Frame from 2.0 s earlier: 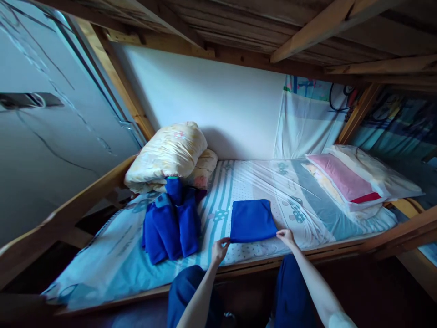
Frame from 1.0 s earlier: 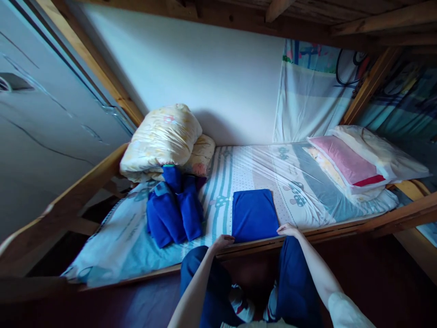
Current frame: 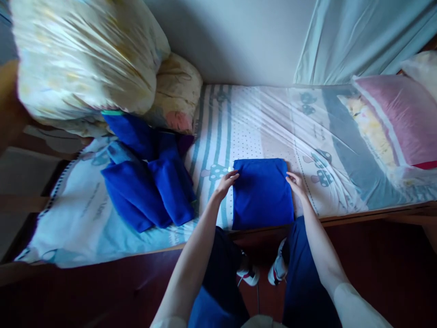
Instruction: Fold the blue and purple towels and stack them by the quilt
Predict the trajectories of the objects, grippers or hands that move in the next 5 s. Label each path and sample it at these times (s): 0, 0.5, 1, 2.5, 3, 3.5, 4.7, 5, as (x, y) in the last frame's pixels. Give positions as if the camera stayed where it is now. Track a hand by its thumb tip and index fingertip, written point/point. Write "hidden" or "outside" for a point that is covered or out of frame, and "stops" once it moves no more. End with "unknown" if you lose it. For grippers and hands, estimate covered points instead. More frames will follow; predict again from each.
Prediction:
left hand: (239, 174)/(239, 171) (236, 167)/(236, 163) (236, 166)/(231, 159) (246, 219)/(240, 206) (231, 226)/(230, 222) unknown
right hand: (286, 177)/(285, 173) (282, 167)/(281, 163) (277, 165)/(279, 157) (276, 207)/(278, 195) (293, 214)/(294, 209) unknown

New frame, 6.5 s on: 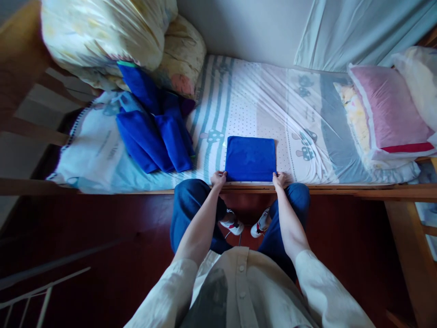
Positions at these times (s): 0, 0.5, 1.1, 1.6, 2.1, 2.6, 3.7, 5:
left hand: (225, 172)/(224, 174) (226, 172)/(225, 168) (226, 181)/(233, 172) (225, 182)/(233, 174) (222, 182)/(228, 177) (223, 172)/(223, 171) (224, 172)/(222, 173) (226, 182)/(234, 174)
right hand: (274, 173)/(274, 173) (275, 173)/(276, 171) (274, 182)/(269, 173) (274, 179)/(270, 175) (274, 181)/(271, 177) (273, 172)/(273, 171) (272, 172)/(272, 174) (271, 181)/(264, 173)

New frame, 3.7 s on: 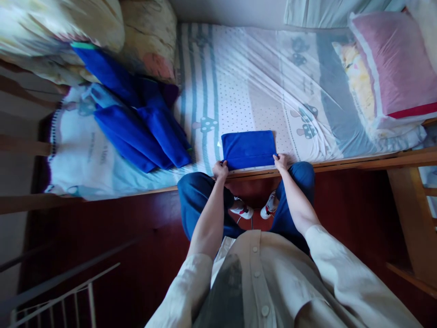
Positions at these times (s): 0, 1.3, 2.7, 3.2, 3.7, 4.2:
left hand: (225, 161)/(224, 162) (229, 171)/(236, 161) unknown
right hand: (274, 155)/(274, 157) (274, 164)/(267, 157) (273, 156)/(274, 158) (273, 158)/(274, 159) (266, 167)/(263, 157) (274, 165)/(266, 157)

